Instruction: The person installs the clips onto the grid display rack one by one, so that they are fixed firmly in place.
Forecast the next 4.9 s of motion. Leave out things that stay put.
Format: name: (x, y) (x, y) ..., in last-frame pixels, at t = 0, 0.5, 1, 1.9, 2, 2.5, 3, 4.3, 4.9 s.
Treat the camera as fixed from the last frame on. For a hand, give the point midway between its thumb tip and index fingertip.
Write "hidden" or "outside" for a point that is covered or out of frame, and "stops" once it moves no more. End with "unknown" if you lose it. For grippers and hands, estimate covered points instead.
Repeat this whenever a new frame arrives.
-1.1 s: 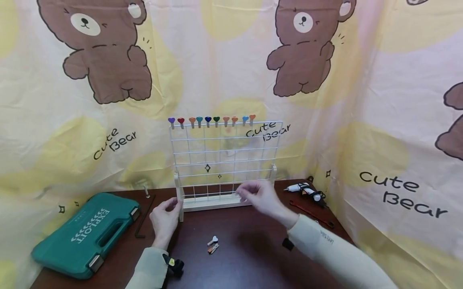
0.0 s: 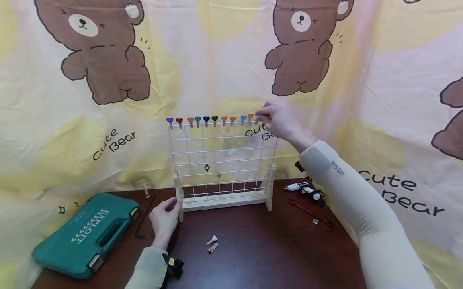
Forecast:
pale lavender heart clip: (213, 239) (213, 239) (211, 240) (244, 168) (252, 150) (265, 116) stops
orange heart wooden clip: (213, 248) (213, 248) (213, 248) (213, 248) (213, 248) (213, 248) (213, 248) (214, 247) (251, 192)
right hand: (260, 115) (241, 162) (214, 236) (245, 167) (254, 149) (269, 112) (266, 114) (221, 249) (252, 193)

